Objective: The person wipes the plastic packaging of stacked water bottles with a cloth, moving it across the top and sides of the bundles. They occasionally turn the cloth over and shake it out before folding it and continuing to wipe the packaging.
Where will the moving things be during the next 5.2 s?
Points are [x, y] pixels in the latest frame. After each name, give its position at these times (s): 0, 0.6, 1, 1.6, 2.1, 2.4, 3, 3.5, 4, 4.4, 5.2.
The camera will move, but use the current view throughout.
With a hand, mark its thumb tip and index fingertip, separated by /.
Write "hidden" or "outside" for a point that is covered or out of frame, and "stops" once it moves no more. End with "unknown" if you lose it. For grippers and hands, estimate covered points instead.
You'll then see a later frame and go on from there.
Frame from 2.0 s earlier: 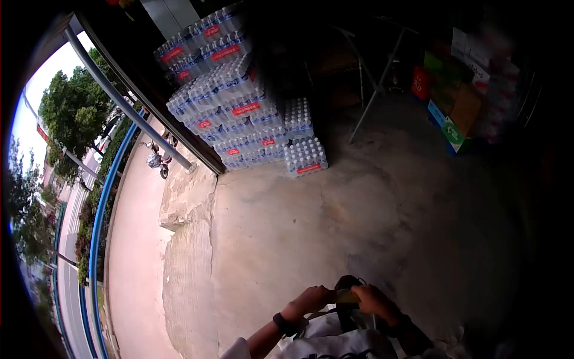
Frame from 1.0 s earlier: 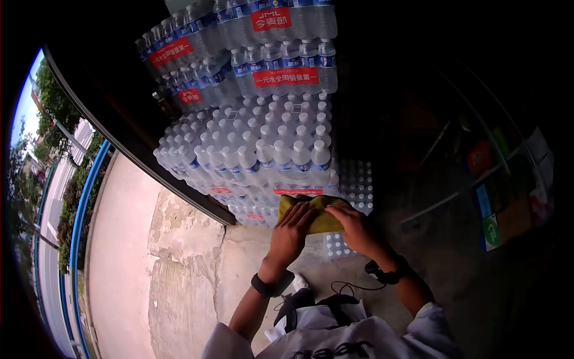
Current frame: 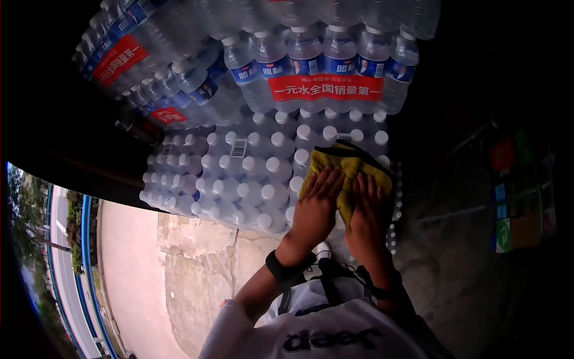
yellow cloth with black trim: [347, 176] [274, 186] [254, 204] [242, 174] [239, 168] [215, 199] [228, 192] [210, 201] [211, 194] [206, 193] [202, 194]
left hand: [328, 200]/[342, 174] [246, 198]/[255, 177] [237, 222]/[243, 202] [219, 186]/[232, 168] [220, 180]/[232, 161] [203, 220]/[207, 198] [215, 208]/[222, 186] [199, 227]/[195, 200] [205, 211]/[197, 188] [203, 212]/[196, 188] [200, 212]/[193, 189]
right hand: [350, 214]/[355, 179] [264, 208]/[267, 177] [265, 239]/[257, 209] [236, 197]/[243, 172] [234, 188]/[242, 167] [221, 230]/[215, 203] [238, 222]/[236, 192] [217, 229]/[206, 204] [213, 222]/[204, 194] [211, 220]/[203, 194] [209, 218]/[201, 194]

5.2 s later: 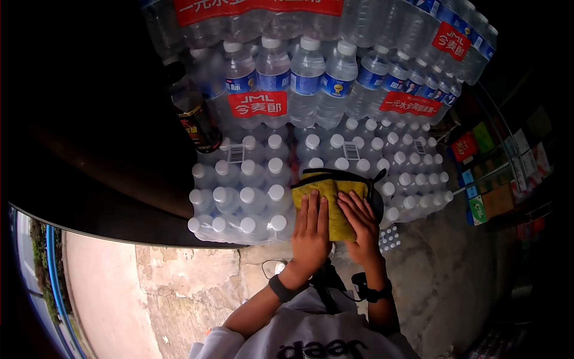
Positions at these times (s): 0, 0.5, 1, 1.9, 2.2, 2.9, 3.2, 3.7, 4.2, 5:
yellow cloth with black trim: [334, 201] [333, 202] [334, 202] [337, 203] [338, 203] [336, 200] [333, 205] [337, 202] [321, 195] [330, 197]
left hand: [321, 225]/[323, 197] [320, 225]/[323, 196] [320, 225]/[322, 197] [316, 229]/[324, 199] [319, 227]/[323, 200] [329, 229]/[327, 200] [338, 214]/[325, 195] [328, 225]/[325, 197] [317, 223]/[309, 194] [322, 224]/[316, 190]
right hand: [346, 227]/[340, 200] [347, 227]/[341, 200] [347, 228]/[340, 200] [348, 229]/[342, 202] [346, 230]/[342, 204] [343, 223]/[341, 199] [337, 228]/[340, 197] [346, 227]/[342, 199] [327, 221]/[316, 193] [328, 220]/[325, 191]

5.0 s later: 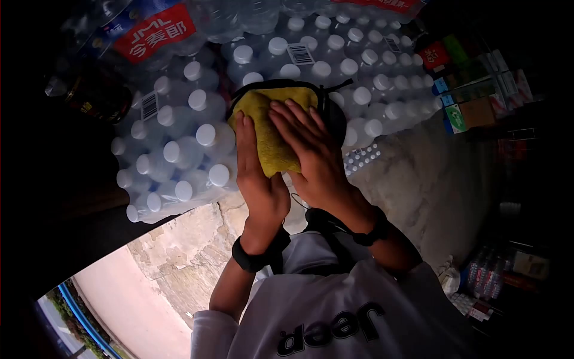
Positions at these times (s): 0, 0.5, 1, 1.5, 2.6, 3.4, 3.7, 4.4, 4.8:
yellow cloth with black trim: [280, 121] [337, 116] [359, 129] [405, 111] [426, 93] [416, 116] [427, 108] [410, 117] [394, 124]
left hand: [278, 162]/[257, 117] [329, 139]/[330, 101] [348, 160]/[347, 128] [403, 126]/[392, 103] [414, 114]/[418, 88] [404, 138]/[410, 116] [418, 130]/[431, 112] [413, 137]/[422, 127] [392, 141]/[403, 127]
right hand: [285, 155]/[270, 114] [353, 146]/[348, 110] [375, 160]/[371, 130] [413, 136]/[408, 108] [432, 116]/[435, 94] [418, 140]/[430, 124] [414, 126]/[434, 115] [398, 134]/[409, 123] [382, 140]/[400, 124]

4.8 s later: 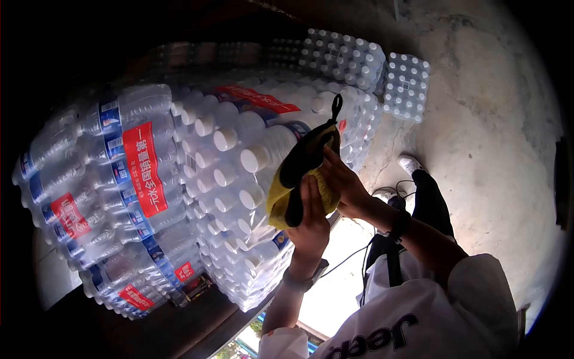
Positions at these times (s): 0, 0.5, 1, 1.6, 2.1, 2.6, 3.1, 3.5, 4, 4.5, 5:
yellow cloth with black trim: [301, 175] [299, 216] [238, 289] [240, 289] [239, 292] [241, 293] [250, 291] [257, 295] [272, 283] [284, 277] [231, 325]
left hand: [311, 204]/[306, 176] [318, 237]/[296, 217] [270, 299]/[234, 295] [259, 297]/[236, 295] [261, 295]/[238, 297] [264, 294]/[241, 294] [277, 285]/[252, 290] [278, 287]/[255, 291] [294, 272]/[269, 280] [303, 270]/[283, 272] [247, 324]/[230, 325]
right hand: [320, 189]/[309, 161] [316, 217]/[296, 204] [255, 295]/[232, 288] [259, 294]/[235, 289] [251, 298]/[236, 295] [251, 301]/[236, 292] [265, 301]/[251, 294] [270, 302]/[252, 298] [286, 290]/[272, 285] [294, 288]/[280, 286] [237, 330]/[230, 331]

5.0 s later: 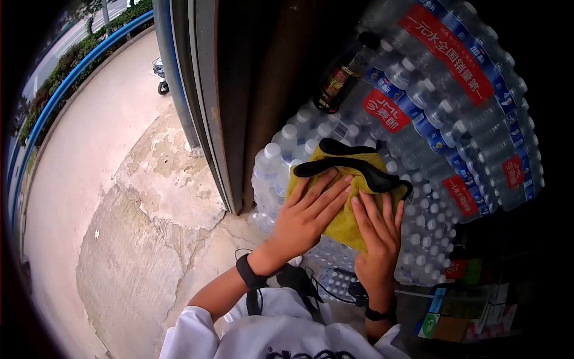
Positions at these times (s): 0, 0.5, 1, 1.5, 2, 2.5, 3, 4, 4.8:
yellow cloth with black trim: [344, 190] [315, 164] [312, 160] [306, 147] [307, 150] [300, 162] [294, 179] [266, 182] [286, 212]
left hand: [324, 214]/[345, 188] [289, 185]/[308, 158] [290, 168]/[301, 145] [281, 157]/[294, 135] [283, 163]/[301, 141] [281, 182]/[297, 157] [276, 203]/[289, 176] [258, 205]/[255, 175] [276, 215]/[282, 197]
right hand: [366, 229]/[354, 201] [321, 200]/[323, 169] [307, 184]/[313, 153] [300, 172]/[304, 139] [299, 174]/[312, 145] [295, 193]/[305, 165] [293, 213]/[296, 187] [264, 205]/[253, 185] [288, 225]/[283, 206]

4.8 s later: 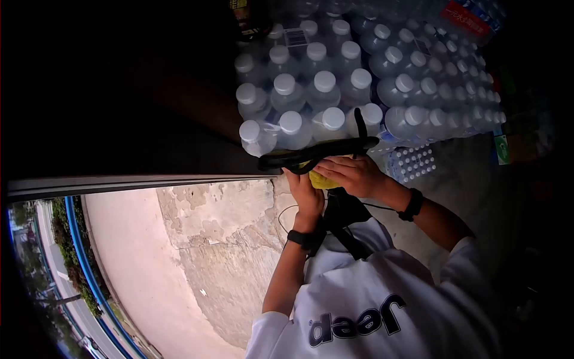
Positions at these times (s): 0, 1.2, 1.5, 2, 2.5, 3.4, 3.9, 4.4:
yellow cloth with black trim: [319, 163] [387, 126] [365, 136] [378, 129] [386, 117] [405, 194] [465, 112] [461, 114]
left hand: [312, 172]/[302, 152] [373, 144]/[400, 112] [360, 172]/[385, 153] [369, 165]/[396, 142] [378, 145]/[401, 120] [391, 183]/[400, 169] [453, 141]/[468, 117] [451, 143]/[463, 111]
right hand: [332, 175]/[312, 163] [361, 149]/[394, 116] [353, 166]/[372, 141] [363, 171]/[379, 140] [374, 146]/[388, 120] [412, 189]/[410, 174] [468, 143]/[473, 118] [471, 142]/[471, 113]

